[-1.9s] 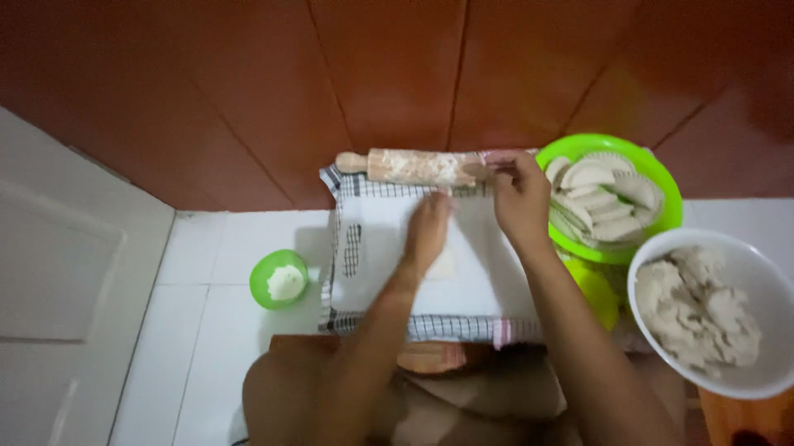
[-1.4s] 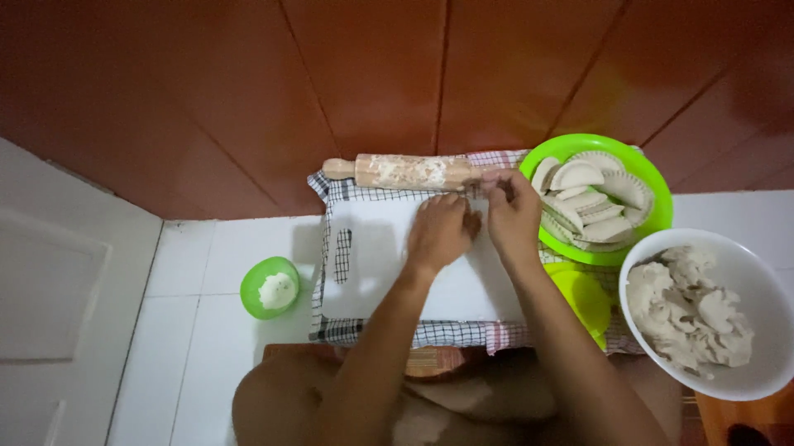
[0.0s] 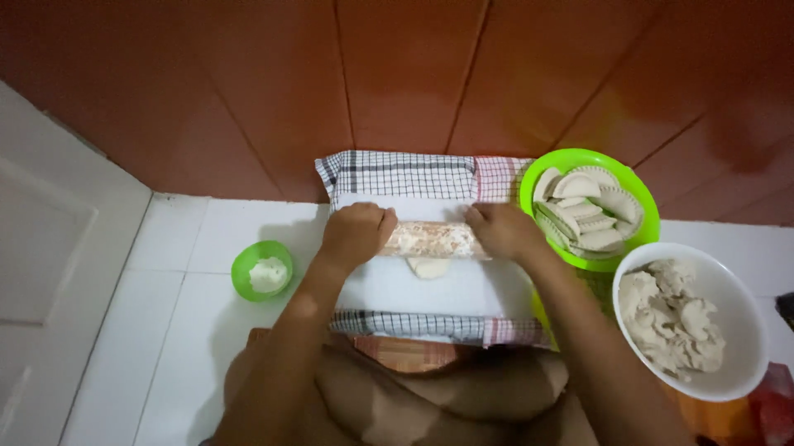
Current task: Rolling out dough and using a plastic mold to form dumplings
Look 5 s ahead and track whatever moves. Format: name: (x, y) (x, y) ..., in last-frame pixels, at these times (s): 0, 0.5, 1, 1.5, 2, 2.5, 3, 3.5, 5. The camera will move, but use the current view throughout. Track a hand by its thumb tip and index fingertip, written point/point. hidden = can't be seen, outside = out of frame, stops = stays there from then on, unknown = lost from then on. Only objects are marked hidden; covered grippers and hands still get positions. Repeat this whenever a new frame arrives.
wooden rolling pin: (431, 239) (426, 255) (424, 290) (428, 261) (429, 230) (430, 207) (429, 210) (426, 242) (425, 199)
left hand: (391, 214)/(374, 233) (390, 231)/(386, 245) (393, 310)/(391, 276) (400, 282)/(388, 234) (396, 189)/(378, 174) (393, 136)/(375, 143) (424, 182)/(404, 195) (410, 210)/(403, 192) (405, 130)/(403, 167)
right hand: (464, 208)/(471, 228) (470, 238)/(468, 238) (466, 302)/(467, 271) (476, 273)/(471, 244) (461, 200)/(477, 177) (467, 161)/(479, 162) (448, 178)/(463, 203) (442, 211)/(440, 197) (441, 174)/(450, 193)

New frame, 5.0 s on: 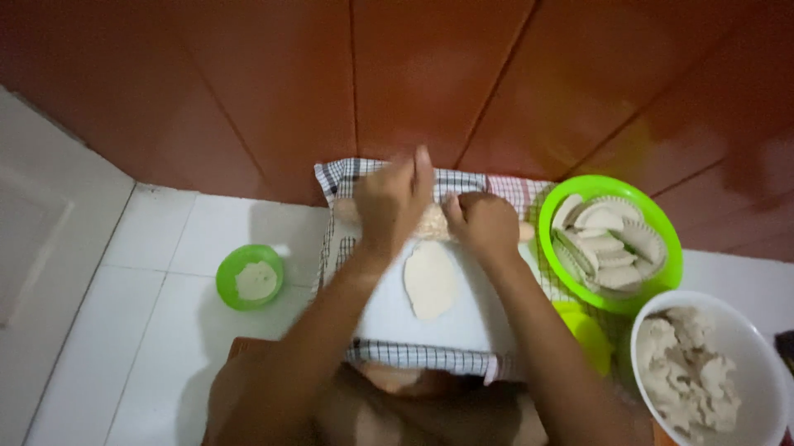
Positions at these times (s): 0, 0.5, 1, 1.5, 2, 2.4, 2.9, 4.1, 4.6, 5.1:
wooden rolling pin: (434, 222) (432, 211) (440, 218) (440, 218) (440, 218) (432, 210) (433, 232) (432, 289) (431, 300) (434, 262)
flat piece of dough: (431, 280) (424, 268) (432, 270) (437, 285) (429, 263) stops
left hand: (422, 152)/(416, 191) (436, 277)/(409, 253) (423, 274)/(407, 263) (431, 272)/(427, 266) (439, 306)/(426, 268) (442, 301)/(418, 252) (442, 299)/(416, 257) (428, 280)/(412, 243) (406, 330)/(395, 280) (424, 241)/(389, 214)
right hand: (453, 197)/(461, 216) (472, 214)/(473, 218) (449, 278)/(453, 268) (482, 289)/(475, 271) (494, 289)/(488, 271) (450, 236)/(454, 195) (468, 264)/(464, 218) (446, 277)/(460, 236) (460, 330)/(459, 283) (437, 262)/(463, 217)

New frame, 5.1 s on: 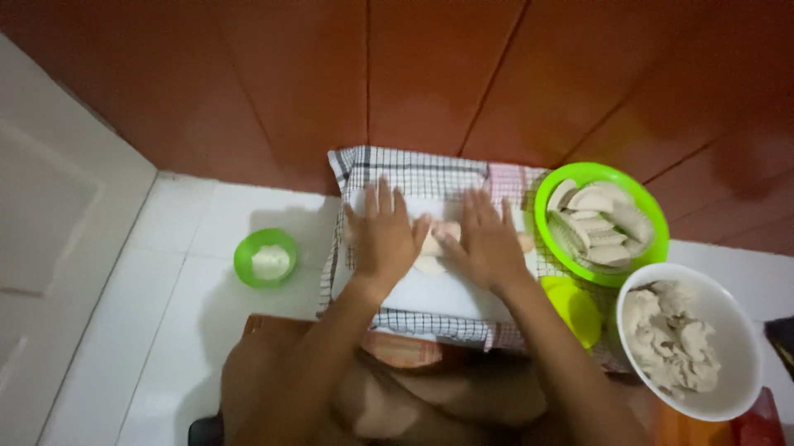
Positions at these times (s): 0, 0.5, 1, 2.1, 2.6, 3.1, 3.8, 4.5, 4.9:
wooden rolling pin: (438, 238) (436, 206) (437, 186) (436, 186) (436, 186) (436, 183) (432, 223) (430, 250) (430, 284)
flat piece of dough: (431, 249) (431, 249) (431, 249) (434, 240) (459, 253) (436, 240) (428, 247) stops
left hand: (429, 215)/(397, 192) (408, 159)/(390, 152) (421, 143)/(418, 151) (424, 221)/(416, 212) (456, 241)/(452, 235) (432, 235)/(434, 233) (407, 183)/(397, 203) (408, 232)/(397, 203) (410, 309)/(391, 263)
right hand: (441, 236)/(465, 196) (438, 169)/(455, 148) (455, 127)/(466, 146) (530, 327)/(547, 305) (480, 215)/(474, 162) (472, 213)/(464, 171) (462, 184)/(460, 193) (464, 238)/(469, 202) (460, 302)/(466, 260)

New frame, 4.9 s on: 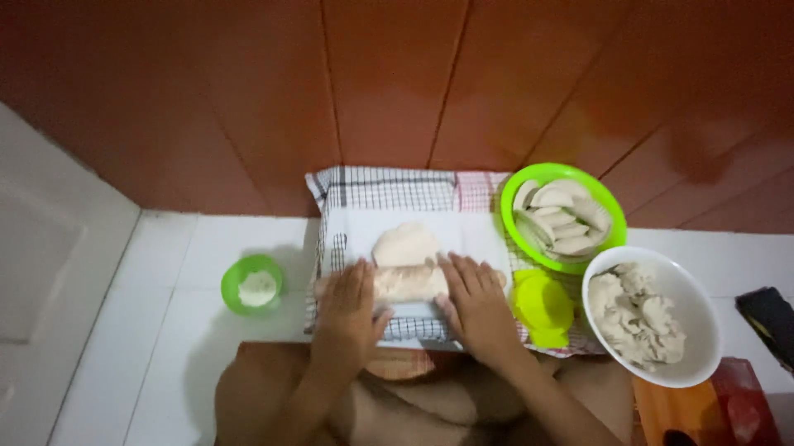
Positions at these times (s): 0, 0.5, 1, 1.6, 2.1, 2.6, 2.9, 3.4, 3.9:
wooden rolling pin: (409, 284) (406, 295) (405, 249) (413, 220) (410, 194) stops
left hand: (393, 309)/(371, 267) (380, 325)/(364, 278) (380, 264)/(367, 233) (384, 181)/(368, 183) (385, 123)/(382, 146) (407, 236)/(387, 220) (407, 247)/(386, 230) (402, 237)/(390, 235) (425, 253)/(426, 246)
right hand: (439, 298)/(441, 258) (453, 317)/(447, 276) (451, 273)/(440, 232) (428, 191)/(444, 175) (435, 150)/(448, 159) (438, 141)/(451, 157) (445, 240)/(447, 236) (451, 253)/(448, 239) (457, 251)/(450, 245)

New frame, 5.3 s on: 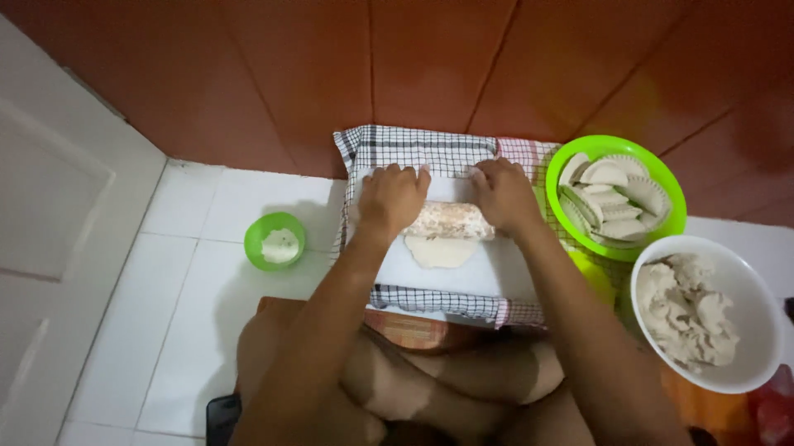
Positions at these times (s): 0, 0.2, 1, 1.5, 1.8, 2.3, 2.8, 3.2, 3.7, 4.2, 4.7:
wooden rolling pin: (447, 221) (444, 233) (441, 284) (437, 237) (440, 226) (442, 190) (446, 176) (445, 185) (448, 197) (449, 188) (447, 185)
left hand: (429, 170)/(409, 188) (418, 191)/(409, 196) (418, 303)/(406, 259) (416, 256)/(408, 215) (421, 207)/(398, 186) (413, 142)/(402, 136) (441, 120)/(424, 133) (442, 159)/(432, 162) (430, 216)/(413, 172) (435, 205)/(432, 178) (437, 201)/(430, 184)
right hand: (472, 170)/(470, 168) (473, 195)/(474, 177) (459, 310)/(475, 259) (475, 261)/(474, 222) (455, 230)/(472, 183) (452, 151)/(475, 130) (461, 136)/(473, 133) (457, 155)/(466, 153) (487, 216)/(493, 182) (446, 243)/(454, 223) (431, 231)/(428, 217)

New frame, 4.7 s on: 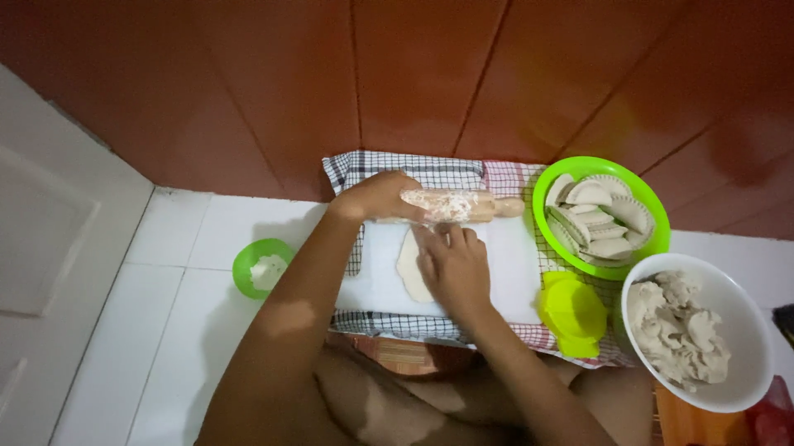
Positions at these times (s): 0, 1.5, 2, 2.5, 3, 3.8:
wooden rolling pin: (439, 206) (439, 198) (442, 197) (436, 188) (437, 186) (432, 173)
left hand: (430, 222)/(422, 204) (428, 202)/(419, 187) (428, 197)/(423, 182) (424, 194)/(424, 169) (423, 196)/(424, 167) (475, 195)/(465, 200)
right hand: (425, 252)/(421, 237) (428, 248)/(425, 226) (430, 252)/(425, 219) (428, 250)/(429, 219) (428, 246)/(427, 222) (487, 278)/(480, 250)

